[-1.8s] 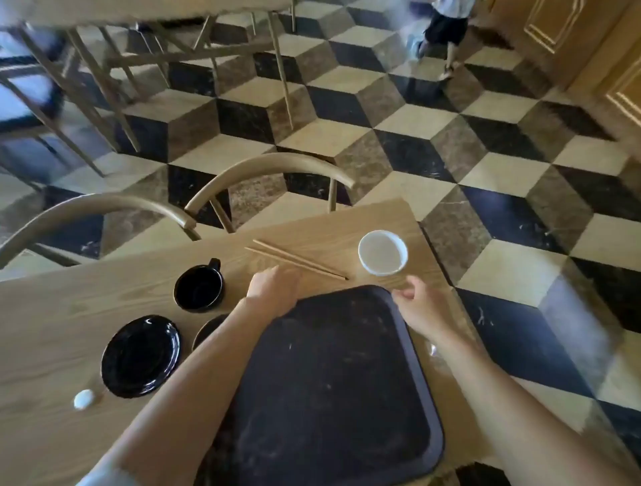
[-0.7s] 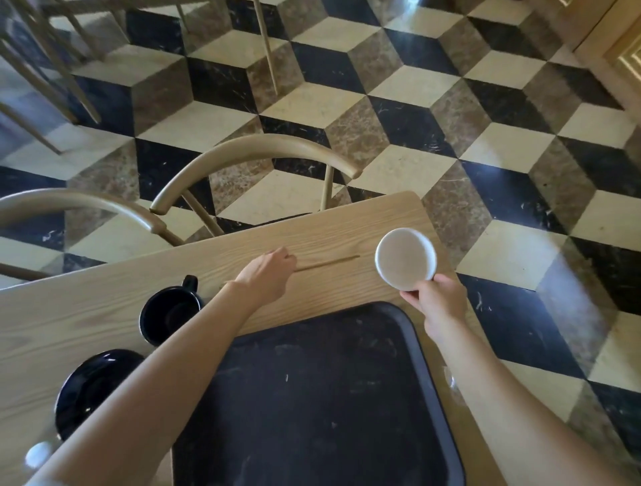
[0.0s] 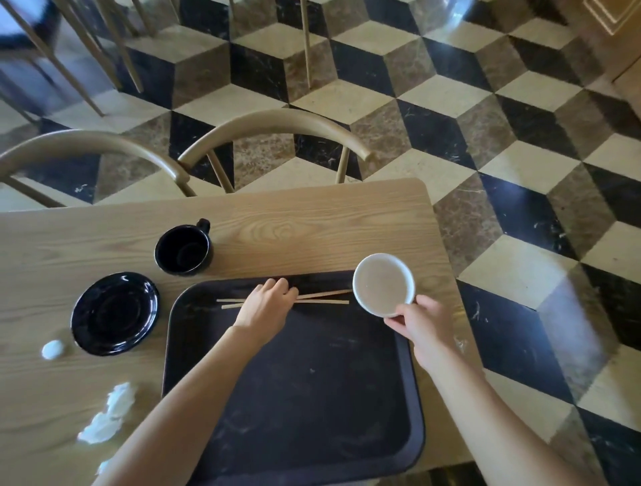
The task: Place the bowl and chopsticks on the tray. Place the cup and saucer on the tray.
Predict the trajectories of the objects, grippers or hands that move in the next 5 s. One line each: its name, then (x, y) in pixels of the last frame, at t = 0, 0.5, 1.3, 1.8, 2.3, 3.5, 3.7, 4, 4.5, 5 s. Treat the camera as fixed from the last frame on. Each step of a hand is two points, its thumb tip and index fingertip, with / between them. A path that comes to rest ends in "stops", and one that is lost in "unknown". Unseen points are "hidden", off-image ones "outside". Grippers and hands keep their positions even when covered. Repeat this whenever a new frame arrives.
white bowl: (384, 285) (369, 304) (368, 297) (365, 299) (369, 294) stops
pair of wooden chopsticks: (290, 299) (292, 290) (295, 288) (287, 289) (279, 290) stops
black cup: (183, 250) (183, 250) (183, 250) (183, 250) (183, 250) (191, 237) (185, 239) (183, 238) (194, 248) (227, 337)
black saucer: (115, 314) (115, 314) (115, 314) (115, 314) (115, 314) (129, 293) (131, 293) (128, 291) (155, 328) (200, 349)
left hand: (273, 318)/(281, 310) (257, 318)/(279, 299) (271, 302)/(280, 301) (265, 299)/(266, 292) (84, 356)/(86, 352) (94, 318)/(99, 316) (94, 318)/(99, 317) (94, 318)/(99, 315) (116, 358)/(122, 354) (183, 373)/(184, 374)
right hand: (399, 313)/(397, 308) (386, 330)/(384, 323) (383, 320)/(382, 310) (376, 283)/(369, 272) (227, 262)/(221, 256) (205, 242)/(221, 254) (199, 252)/(211, 270) (195, 265)/(197, 275) (203, 282)/(204, 288) (239, 377)/(236, 385)

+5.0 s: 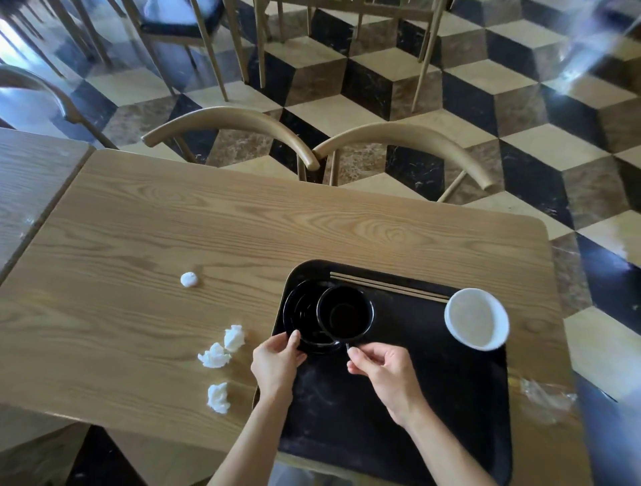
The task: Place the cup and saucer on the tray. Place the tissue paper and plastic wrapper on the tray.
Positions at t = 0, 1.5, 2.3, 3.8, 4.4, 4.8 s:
black cup: (345, 313) (317, 317) stops
black saucer: (309, 317) (322, 322) stops
crumpled white tissues: (219, 361) (219, 361) (248, 388) (299, 401) stops
clear plastic wrapper: (548, 400) (548, 400) (548, 400) (533, 392) (439, 431) (456, 437)
left hand: (295, 332)/(296, 333) (186, 409)/(179, 378) (206, 407)/(202, 379) (383, 452)/(379, 408) (379, 453)/(381, 408) (313, 425)/(319, 407)
right hand: (352, 351)/(348, 357) (217, 393)/(215, 352) (244, 391)/(245, 377) (535, 405)/(541, 387) (440, 462)/(450, 424) (374, 419)/(370, 392)

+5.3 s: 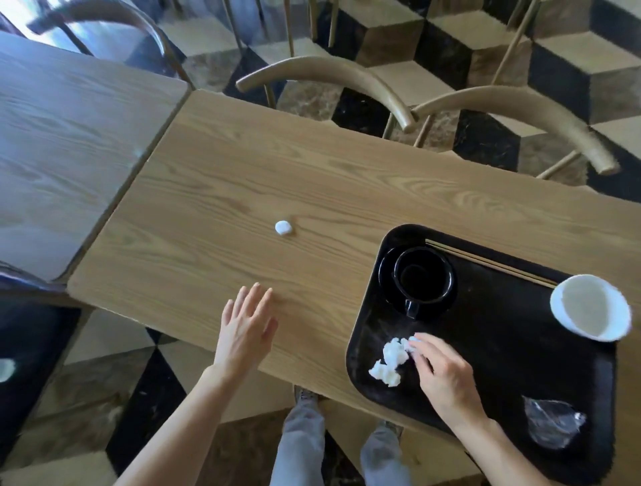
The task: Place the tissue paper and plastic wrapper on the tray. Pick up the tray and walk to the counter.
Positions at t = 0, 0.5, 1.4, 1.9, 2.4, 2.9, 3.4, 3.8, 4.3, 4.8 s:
dark serving tray: (486, 346) (486, 346) (486, 346) (486, 346) (486, 346) (486, 346) (486, 346) (486, 346) (486, 346) (468, 348)
crumpled white tissue: (406, 346) (286, 209) (285, 215) (308, 210) (295, 220) (316, 283) (373, 331) stops
left hand: (272, 321)/(267, 295) (253, 266)/(237, 240) (253, 266)/(233, 242) (252, 265)/(232, 241) (250, 264)/(232, 240) (250, 265)/(233, 242) (319, 336)/(326, 304) (333, 339)/(337, 314) (366, 295)/(362, 286) (373, 287)/(364, 291)
right hand: (418, 359)/(414, 344) (290, 215)/(288, 204) (290, 211)/(283, 207) (313, 212)/(306, 207) (301, 218)/(294, 215) (315, 283)/(310, 277) (377, 341)/(379, 336) (379, 342)/(384, 334) (612, 379)/(635, 373) (601, 362)/(603, 371)

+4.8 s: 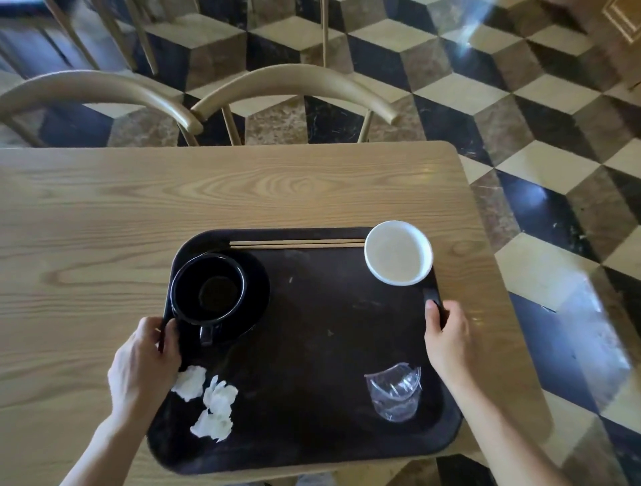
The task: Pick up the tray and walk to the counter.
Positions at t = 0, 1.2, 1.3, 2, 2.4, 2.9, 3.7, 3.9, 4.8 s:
white bowl: (399, 253) (496, 269) (535, 296) outside outside outside outside outside outside
pair of wooden chopsticks: (297, 243) (352, 220) (380, 232) outside outside outside outside outside outside
black cup: (209, 290) (219, 238) (241, 240) outside outside outside outside outside outside
black saucer: (232, 304) (249, 270) (268, 274) outside outside outside outside outside outside
dark serving tray: (309, 346) (331, 350) (347, 369) outside outside outside outside outside outside
crumpled white tissues: (215, 411) (174, 411) (180, 424) (528, 480) outside outside outside outside outside
crumpled white tissue: (189, 383) (152, 358) (162, 362) (528, 406) outside outside outside outside outside
clear plastic wrapper: (395, 392) (446, 484) outside outside outside outside outside outside outside
left hand: (172, 323)/(166, 332) (154, 265)/(155, 272) (171, 265)/(172, 273) (557, 307)/(532, 310) outside outside outside outside outside
right hand: (432, 303)/(439, 310) (537, 364)/(540, 377) (579, 408)/(580, 420) outside outside outside outside outside outside

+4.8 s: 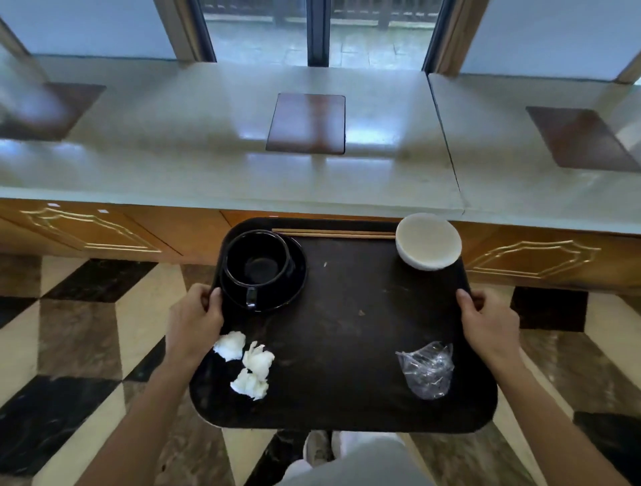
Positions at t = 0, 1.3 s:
white bowl: (429, 241) (375, 125)
pair of wooden chopsticks: (335, 233) (325, 124)
black cup: (257, 260) (283, 137)
black saucer: (274, 280) (292, 147)
dark serving tray: (343, 321) (328, 164)
crumpled white tissues: (253, 372) (283, 183)
crumpled white tissue: (230, 346) (270, 171)
clear plastic wrapper: (427, 370) (369, 181)
left hand: (217, 290)/(218, 303) (262, 151)/(258, 159)
right hand: (462, 289)/(463, 297) (393, 155)/(396, 161)

